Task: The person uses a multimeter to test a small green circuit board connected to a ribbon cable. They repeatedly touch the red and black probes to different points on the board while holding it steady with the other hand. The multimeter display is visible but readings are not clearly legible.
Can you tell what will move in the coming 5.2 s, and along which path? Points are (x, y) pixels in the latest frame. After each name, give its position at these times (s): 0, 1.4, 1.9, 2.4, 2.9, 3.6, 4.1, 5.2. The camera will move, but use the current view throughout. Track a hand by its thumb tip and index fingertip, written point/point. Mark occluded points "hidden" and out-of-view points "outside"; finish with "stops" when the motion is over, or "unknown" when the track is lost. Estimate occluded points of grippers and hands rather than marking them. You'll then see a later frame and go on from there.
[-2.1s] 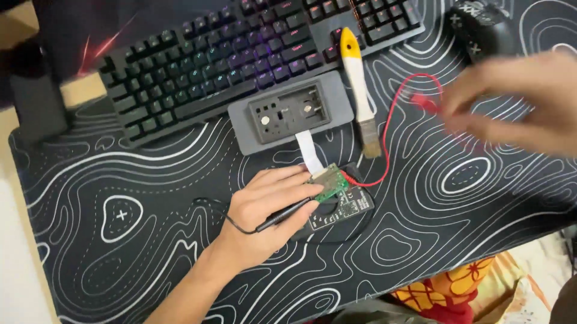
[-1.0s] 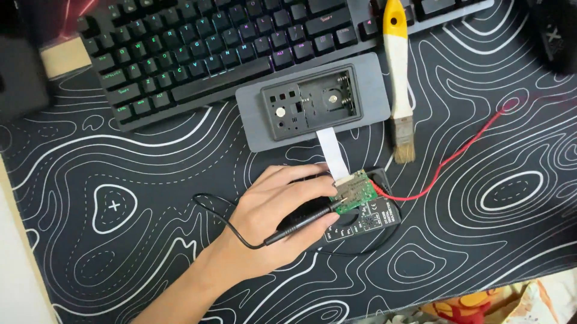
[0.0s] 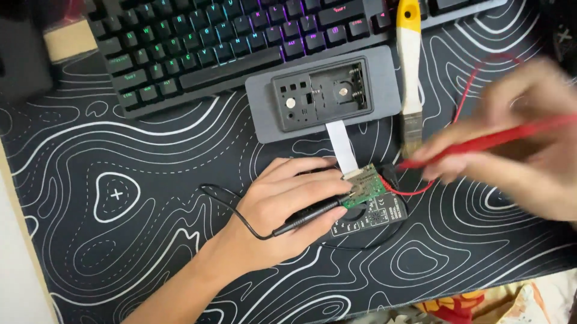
red multimeter probe: hidden (426, 169) (423, 172) (420, 175) (418, 174) (426, 176) (433, 187) (376, 207)
black multimeter probe: (307, 218) (304, 226) (309, 226) (309, 227) (310, 226) (309, 227) (309, 231) (313, 235)
small green circuit board: (362, 186) (359, 194) (360, 193) (362, 195) (361, 199) (361, 198) (361, 198) (364, 192)
left hand: (339, 210)/(346, 188) (340, 213)/(342, 202) (340, 213)/(347, 200) (340, 216)/(350, 201) (343, 220)/(353, 206) (339, 219)/(349, 208) (339, 217)/(348, 207) (343, 215)/(348, 201)

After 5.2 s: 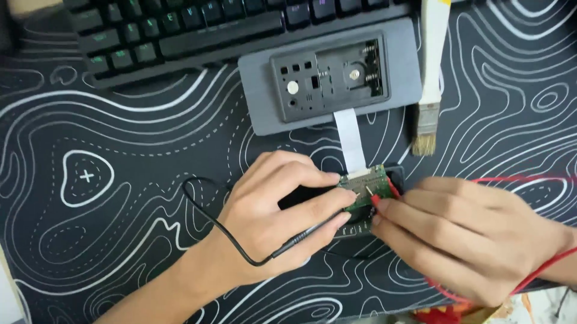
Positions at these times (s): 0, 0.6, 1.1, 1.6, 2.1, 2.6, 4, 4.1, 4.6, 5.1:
red multimeter probe: (380, 205) (378, 203) (444, 186) (446, 187) (448, 193) (448, 192) (449, 193) (447, 193) (436, 201) (425, 206)
black multimeter probe: (307, 233) (305, 233) (298, 233) (298, 232) (301, 234) (301, 240) (302, 241) (301, 245) (291, 241) (290, 236)
left hand: (342, 212)/(349, 197) (340, 213)/(348, 199) (335, 214)/(343, 203) (336, 214)/(342, 203) (339, 214)/(345, 202) (341, 212)/(345, 200) (340, 211)/(347, 200) (341, 209)/(347, 198) (333, 213)/(339, 200) (333, 208)/(336, 196)
right hand: (402, 245)/(376, 221) (403, 239)/(376, 221) (415, 200)/(393, 179) (416, 199)/(403, 190) (414, 203)/(396, 190) (415, 203)/(394, 188) (412, 205)/(391, 185) (410, 203)/(390, 184) (404, 213)/(383, 190) (390, 214)/(370, 192)

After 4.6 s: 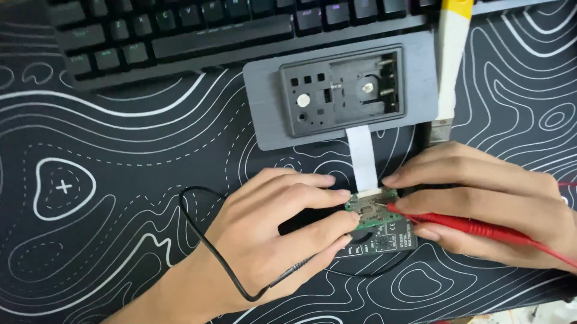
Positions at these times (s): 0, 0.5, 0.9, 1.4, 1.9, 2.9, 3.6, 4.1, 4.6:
red multimeter probe: (454, 223) (444, 229) (447, 231) (429, 244) (424, 246) (423, 241) (426, 241) (434, 241) (448, 225)
black multimeter probe: (300, 265) (299, 259) (304, 253) (305, 254) (302, 250) (301, 247) (301, 256) (302, 258) (301, 252)
right hand: (419, 234)/(397, 208) (404, 235)/(383, 210) (403, 232)/(388, 213) (396, 239)/(380, 213) (389, 235)/(381, 212) (403, 235)/(382, 213) (405, 238)/(381, 213) (407, 238)/(384, 215) (413, 236)/(388, 206)

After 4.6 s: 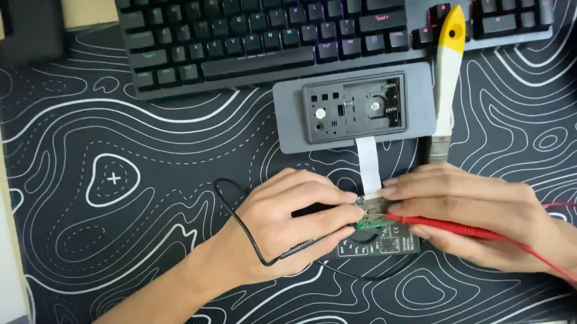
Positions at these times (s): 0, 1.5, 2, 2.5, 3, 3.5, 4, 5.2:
red multimeter probe: (442, 225) (436, 233) (406, 240) (387, 242) (382, 244) (381, 243) (451, 256) (458, 217)
black multimeter probe: (311, 241) (313, 239) (318, 257) (317, 256) (319, 258) (320, 256) (317, 254) (322, 258)
left hand: (349, 228)/(360, 215) (351, 227)/(363, 214) (359, 222)/(360, 215) (358, 225)/(358, 215) (357, 227)/(359, 217) (359, 229)/(359, 219) (358, 228)/(358, 217) (365, 238)/(363, 224)
right hand: (411, 235)/(389, 207) (410, 236)/(386, 214) (411, 251)/(386, 235) (388, 253)/(379, 243) (379, 255)/(374, 246) (387, 260)/(367, 243) (412, 253)/(393, 234) (430, 223)/(420, 215)

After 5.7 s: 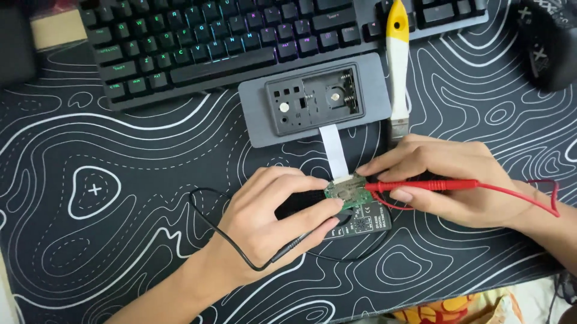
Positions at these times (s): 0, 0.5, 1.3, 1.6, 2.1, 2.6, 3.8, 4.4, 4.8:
red multimeter probe: (419, 185) (415, 190) (418, 190) (411, 197) (417, 196) stops
small green circuit board: (349, 193) (351, 192) (354, 197) (353, 198) (357, 196) stops
right hand: (398, 197)/(382, 184) (394, 201)/(376, 185) (387, 190)/(375, 179) (381, 208)/(367, 184) (395, 205)/(368, 184) (392, 210)/(370, 188) (392, 205)/(373, 186) (394, 204)/(376, 187) (392, 208)/(373, 188)

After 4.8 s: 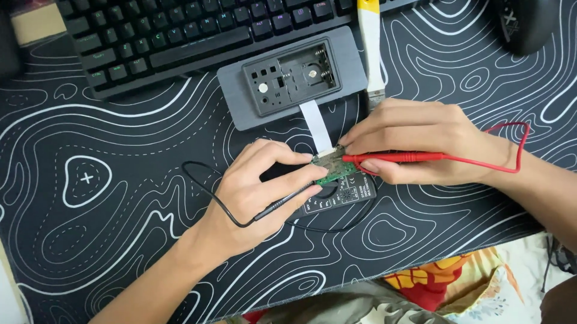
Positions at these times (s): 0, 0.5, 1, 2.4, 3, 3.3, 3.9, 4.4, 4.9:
black multimeter probe: (283, 201) (283, 202) (284, 201) (283, 185) (286, 180) (283, 184) (297, 175) (285, 179) (282, 179)
left hand: (314, 187)/(322, 172) (314, 186)/(321, 173) (315, 186)/(322, 172) (316, 175)/(322, 161) (321, 171)/(325, 155) (316, 170)/(322, 158) (325, 172)/(332, 152) (314, 169)/(325, 153) (321, 176)/(318, 139)

